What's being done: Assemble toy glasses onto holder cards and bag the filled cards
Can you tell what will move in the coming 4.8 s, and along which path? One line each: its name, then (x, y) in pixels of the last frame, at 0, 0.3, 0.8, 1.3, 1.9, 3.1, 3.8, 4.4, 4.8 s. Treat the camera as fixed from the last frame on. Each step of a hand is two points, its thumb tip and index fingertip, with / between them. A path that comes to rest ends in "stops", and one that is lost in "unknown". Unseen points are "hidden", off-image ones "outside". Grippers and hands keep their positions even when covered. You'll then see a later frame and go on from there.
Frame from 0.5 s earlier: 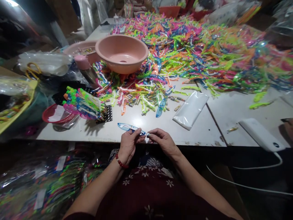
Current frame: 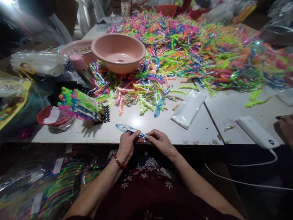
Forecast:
blue toy glasses: (130, 130) (128, 124) (126, 119) stops
yellow toy glasses: hidden hidden hidden (137, 104) (138, 121) (136, 122) (130, 112) stops
blue toy glasses: (159, 106) (159, 106) (159, 106) (159, 106) (159, 106) (159, 106) (159, 103) (128, 119) (126, 119)
left hand: (142, 130)/(139, 132) (134, 121)/(132, 126) (141, 110)/(139, 112) (143, 106)/(138, 110) (145, 119)/(141, 119) (147, 121)/(143, 122) (131, 111)/(122, 108) (134, 116)/(131, 116) (135, 118)/(132, 118)
right hand: (145, 137)/(145, 137) (156, 122)/(154, 120) (169, 107)/(169, 107) (167, 119)/(164, 117) (152, 132)/(150, 130) (152, 132)/(152, 130) (162, 113)/(162, 109) (142, 112)/(139, 110) (147, 115)/(146, 116)

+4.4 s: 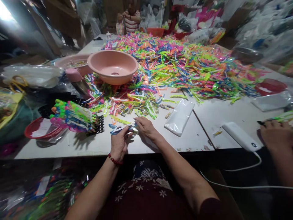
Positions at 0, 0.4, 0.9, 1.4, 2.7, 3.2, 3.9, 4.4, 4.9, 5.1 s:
blue toy glasses: (123, 128) (121, 129) (130, 132) (131, 133) (127, 126) stops
neon yellow toy glasses: hidden hidden hidden hidden (142, 121) (135, 134) (136, 145) (137, 151) (138, 155) (138, 152)
left hand: (129, 126)/(126, 125) (130, 127)/(127, 127) (139, 130)/(134, 128) (142, 132)/(138, 130) (128, 121)/(116, 114) (139, 127)/(136, 126) (143, 136)/(144, 133) (146, 144)/(149, 141) (147, 151)/(150, 152) (147, 147)/(148, 148)
right hand: (137, 121)/(133, 120) (142, 124)/(141, 125) (148, 137)/(146, 135) (149, 139)/(146, 137) (148, 125)/(145, 122) (167, 121)/(164, 119) (153, 129)/(149, 126) (152, 139)/(150, 137) (153, 148)/(150, 147) (153, 141)/(150, 139)

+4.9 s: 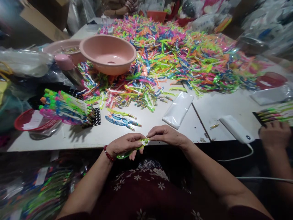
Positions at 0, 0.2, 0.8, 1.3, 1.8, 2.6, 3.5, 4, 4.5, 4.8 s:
neon yellow toy glasses: (135, 147) (135, 145) (134, 108) (131, 110) stops
green toy glasses: hidden hidden (154, 102) (139, 121) (139, 131) (135, 134) (138, 143) (137, 143) (136, 146) (140, 127)
left hand: (144, 143)/(147, 144) (145, 139)/(146, 140) (143, 110)/(139, 109) (141, 116)/(138, 115) (143, 121)/(140, 120) (141, 123)/(140, 124) (148, 133)/(147, 135) (149, 136)/(147, 138) (150, 138)/(146, 141) (145, 120)/(143, 122)
right hand: (150, 140)/(148, 139) (150, 133)/(148, 132) (151, 113)/(150, 113) (157, 104)/(157, 103) (161, 104)/(160, 104) (155, 113)/(153, 113) (152, 129)/(149, 128) (151, 131)/(149, 132) (150, 133)/(148, 134) (150, 111)/(152, 107)

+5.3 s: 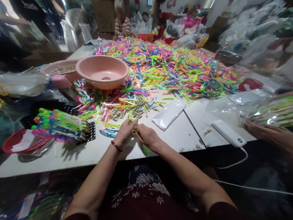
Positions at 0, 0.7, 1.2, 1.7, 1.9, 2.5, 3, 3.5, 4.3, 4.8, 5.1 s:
yellow toy glasses: (133, 125) (121, 128) (123, 131) (126, 132) (126, 132) (128, 132) (128, 133) (129, 133) (129, 133) (129, 134) (126, 134)
left hand: (139, 120)/(134, 124) (132, 127)/(127, 128) (134, 129)/(131, 128) (136, 130)/(132, 129) (136, 130)/(132, 129) (137, 131)/(134, 129) (138, 132)/(134, 130) (139, 132)/(134, 131) (139, 132)/(135, 131) (138, 135)/(136, 134) (134, 133)/(132, 131)
right hand: (138, 129)/(136, 128) (147, 119)/(147, 120) (143, 136)/(140, 130) (143, 137)/(140, 135) (143, 138)/(141, 135) (143, 139)/(143, 135) (143, 139)/(142, 136) (144, 140)/(143, 136) (144, 140)/(144, 137) (144, 142)/(142, 139) (140, 141)/(138, 138)

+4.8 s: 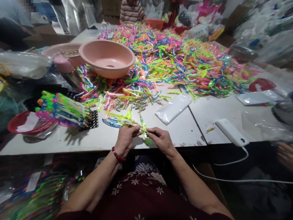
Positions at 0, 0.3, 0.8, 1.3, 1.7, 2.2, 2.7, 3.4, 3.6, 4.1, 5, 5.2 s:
green toy glasses: (145, 131) (145, 131) (145, 131) (145, 131) (145, 131) (145, 131) (145, 131) (146, 139) (149, 133) (115, 120) (98, 124) hidden
yellow toy glasses: (132, 124) (129, 124) (122, 118) (112, 112) (122, 112) (115, 117) (107, 117) hidden hidden hidden hidden hidden
black holder card with toy glasses: (66, 111) (66, 111) (66, 111) (71, 114) (86, 120) (67, 123) (69, 122) (85, 123) (86, 123) (81, 125) (78, 121) (81, 122)
left hand: (142, 126)/(139, 125) (138, 123)/(135, 122) (106, 132)/(108, 127) (99, 137)/(101, 127) (113, 143)/(116, 134) (69, 121)/(72, 106) (90, 124)/(96, 110) (90, 120)/(97, 109) (90, 119)/(96, 111) (91, 119)/(96, 110) (92, 120)/(96, 107) (90, 121)/(92, 106)
right hand: (147, 134)/(145, 131) (143, 132)/(140, 129) (120, 134)/(122, 136) (112, 118)/(114, 119) (115, 123)/(117, 122) (110, 127)/(110, 128) (109, 128)/(108, 129) (140, 123)/(136, 120) (155, 123)/(150, 123) (122, 131)/(119, 128) (110, 129)/(109, 127) (130, 120)/(131, 114)

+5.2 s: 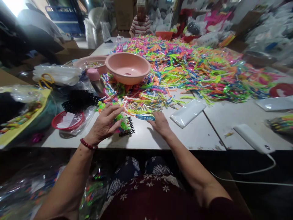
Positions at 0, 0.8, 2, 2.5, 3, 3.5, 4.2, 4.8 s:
yellow toy glasses: hidden hidden hidden hidden hidden (143, 112) (131, 109) (128, 117)
neon yellow toy glasses: (150, 112) (166, 114) (147, 101) (128, 107) (127, 115) hidden hidden hidden
black holder card with toy glasses: (119, 120) (122, 119) (117, 113) (119, 118) (120, 118) (121, 120) stops
left hand: (121, 120)/(125, 108) (127, 118)/(131, 108) (133, 121)/(133, 113) (123, 108)/(125, 101) (125, 110)/(126, 100) (126, 110)/(127, 101) stops
right hand: (148, 122)/(149, 117) (173, 113)/(171, 110) (140, 123)/(140, 119) (129, 115)/(128, 115) (128, 117)/(127, 117) (148, 112)/(147, 113) (132, 117)/(132, 117) (134, 118)/(132, 115)

